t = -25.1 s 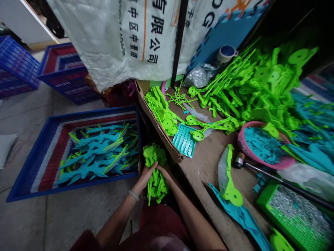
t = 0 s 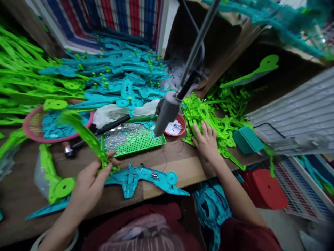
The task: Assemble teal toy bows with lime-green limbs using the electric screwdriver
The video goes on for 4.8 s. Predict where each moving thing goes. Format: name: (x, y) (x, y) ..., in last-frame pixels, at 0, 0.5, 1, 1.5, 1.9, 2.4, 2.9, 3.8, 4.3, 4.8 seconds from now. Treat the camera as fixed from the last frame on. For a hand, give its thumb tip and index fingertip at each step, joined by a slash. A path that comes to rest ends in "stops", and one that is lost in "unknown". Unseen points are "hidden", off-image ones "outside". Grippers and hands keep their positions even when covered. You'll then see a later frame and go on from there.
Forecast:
slim lime-green bow limb: (91, 139) (123, 173) (118, 172) (118, 170) (116, 173) (127, 219) (123, 234) (120, 247) (129, 230) (130, 225)
thin dark cord: (168, 158) (162, 165) (168, 166) (177, 166) (135, 182) hidden hidden (157, 174) (137, 212) (129, 210)
left hand: (114, 164)/(118, 159) (124, 173)/(137, 171) (120, 169)/(132, 171) (130, 183)/(135, 178) (129, 189)/(132, 176) (134, 217)/(140, 221) (148, 216)/(142, 226) (148, 219)/(133, 244) (152, 206)/(143, 225) (150, 217)/(151, 218)
right hand: (194, 140)/(194, 127) (165, 166)/(166, 167) (228, 142)/(227, 143) (234, 138)/(233, 139) (135, 185)/(128, 188) (139, 200)/(137, 205) (139, 210)/(131, 214) (135, 219)/(133, 224) (141, 207)/(145, 202) (144, 202)/(147, 199)

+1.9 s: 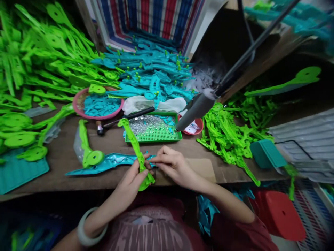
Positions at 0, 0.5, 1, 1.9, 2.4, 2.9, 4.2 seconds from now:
slim lime-green bow limb: (138, 153) (146, 191) (142, 202) (140, 212) (147, 202) (147, 198) (145, 200)
thin dark cord: (153, 165) hidden hidden (173, 162) (151, 191) (144, 188) hidden
left hand: (148, 168)/(150, 159) (152, 191)/(157, 196) (163, 194)/(157, 201) (164, 197)/(150, 213) (167, 187)/(157, 202) (165, 195)/(164, 198) (163, 190)/(153, 205)
right hand: (155, 165)/(149, 166) (158, 179)/(155, 183) (156, 187)/(150, 189) (153, 194)/(150, 197) (159, 185)/(160, 183) (160, 183)/(162, 181) (157, 184)/(158, 183)

